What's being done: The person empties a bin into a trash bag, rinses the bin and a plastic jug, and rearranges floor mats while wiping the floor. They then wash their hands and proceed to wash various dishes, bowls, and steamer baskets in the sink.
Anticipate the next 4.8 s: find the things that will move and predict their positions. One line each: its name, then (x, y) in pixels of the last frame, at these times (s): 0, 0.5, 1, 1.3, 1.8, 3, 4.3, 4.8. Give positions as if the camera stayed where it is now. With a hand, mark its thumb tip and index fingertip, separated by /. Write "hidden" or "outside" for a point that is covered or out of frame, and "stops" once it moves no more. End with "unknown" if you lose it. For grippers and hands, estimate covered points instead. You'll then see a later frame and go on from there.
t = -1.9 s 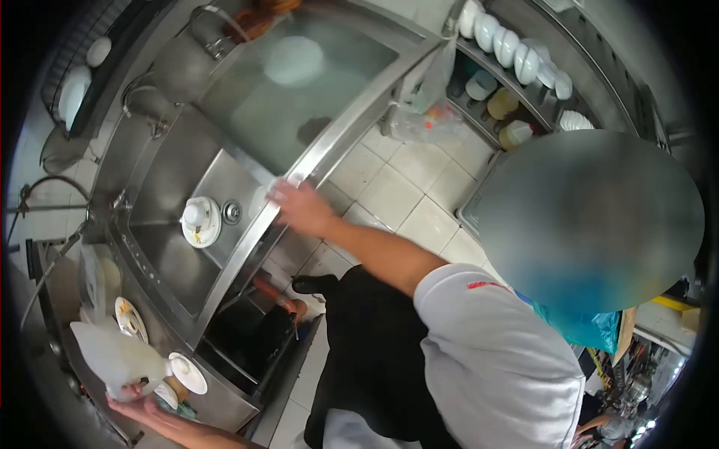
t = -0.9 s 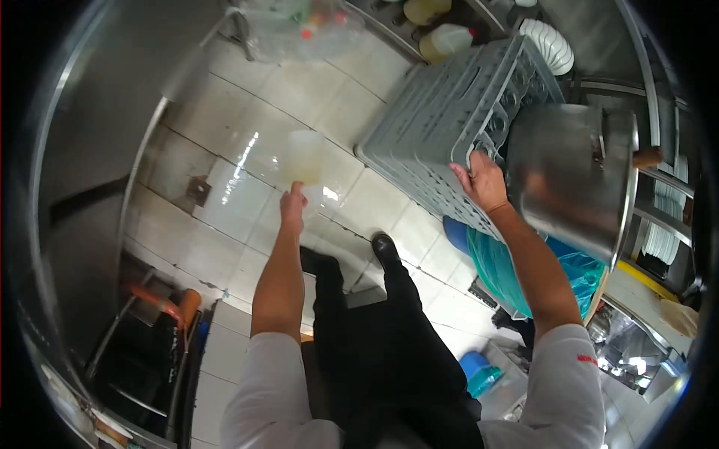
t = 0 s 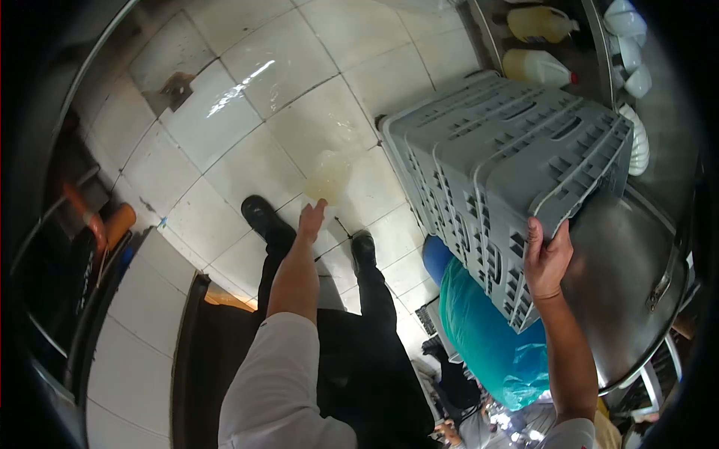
translucent cut plastic jug: (328, 182) (281, 193) (239, 268) (257, 284) (199, 277) hidden hidden outside
left hand: (324, 201)/(320, 211) (286, 207)/(297, 209) (255, 281)/(262, 270) (250, 280)/(266, 278) (206, 289)/(213, 282) unknown
right hand: (532, 222)/(548, 209) (535, 225)/(547, 217) (535, 226)/(551, 214) (535, 227)/(550, 207) (533, 226)/(552, 207) (540, 229)/(551, 230) stops

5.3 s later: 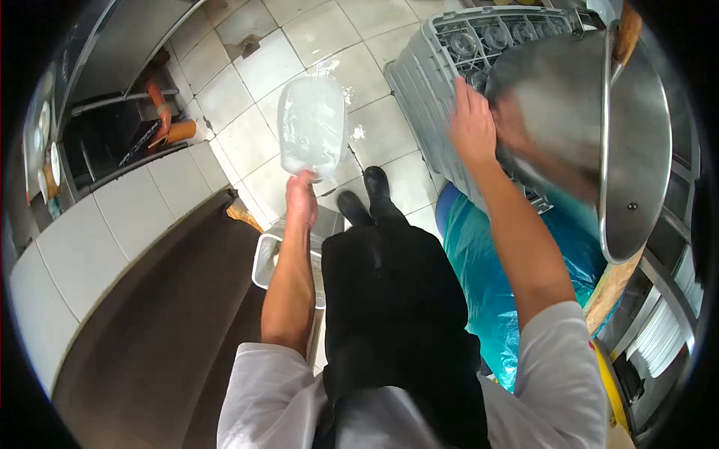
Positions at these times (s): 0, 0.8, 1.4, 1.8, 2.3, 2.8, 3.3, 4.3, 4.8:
translucent cut plastic jug: (311, 126) (397, 239) (395, 215) (370, 198) (388, 236) (354, 209) (355, 222) (314, 226) (226, 287)
left hand: (309, 173)/(314, 164) (393, 261)/(396, 257) (397, 224)/(402, 227) (384, 220)/(386, 218) (391, 240)/(398, 243) (361, 216)/(368, 216) (372, 236)/(377, 232) (274, 232)/(297, 235) (240, 310)/(253, 306)
right hand: (460, 109)/(461, 78) (461, 129)/(442, 106) (455, 142)/(440, 116) (461, 119)/(438, 103) (459, 120)/(434, 104) (460, 117)/(436, 102) (462, 119)/(436, 99) (470, 132)/(445, 97) (471, 128)/(447, 91)

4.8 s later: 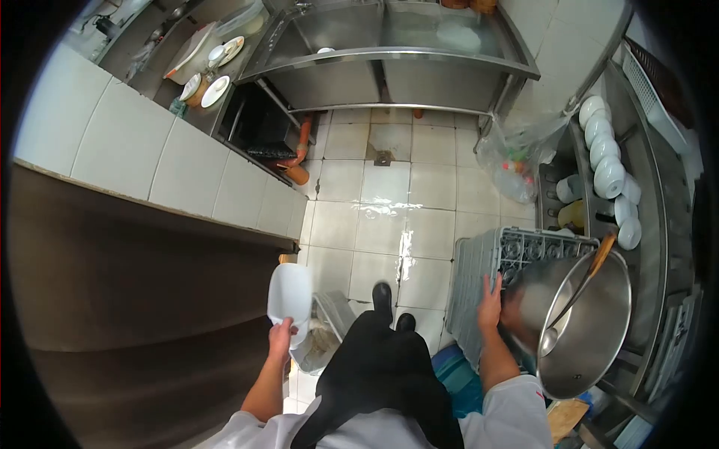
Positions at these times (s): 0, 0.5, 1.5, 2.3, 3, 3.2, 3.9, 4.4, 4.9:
translucent cut plastic jug: (290, 300) (277, 111) (441, 53) (310, 7) (276, 137) (284, 131) (264, 124) outside (420, 38)
left hand: (289, 319)/(294, 324) (276, 131)/(278, 139) (441, 51)/(434, 55) (306, 16)/(313, 24) (268, 137)/(278, 139) (290, 132)/(298, 133) (245, 135)/(253, 129) outside/(352, 10) (440, 50)/(433, 48)
right hand: (490, 301)/(489, 275) (482, 291)/(493, 274) (437, 53)/(446, 48) (387, 55)/(389, 47) (352, 57)/(354, 48) (352, 56)/(354, 47) (354, 57)/(356, 48) (379, 56)/(378, 47) (437, 54)/(445, 46)

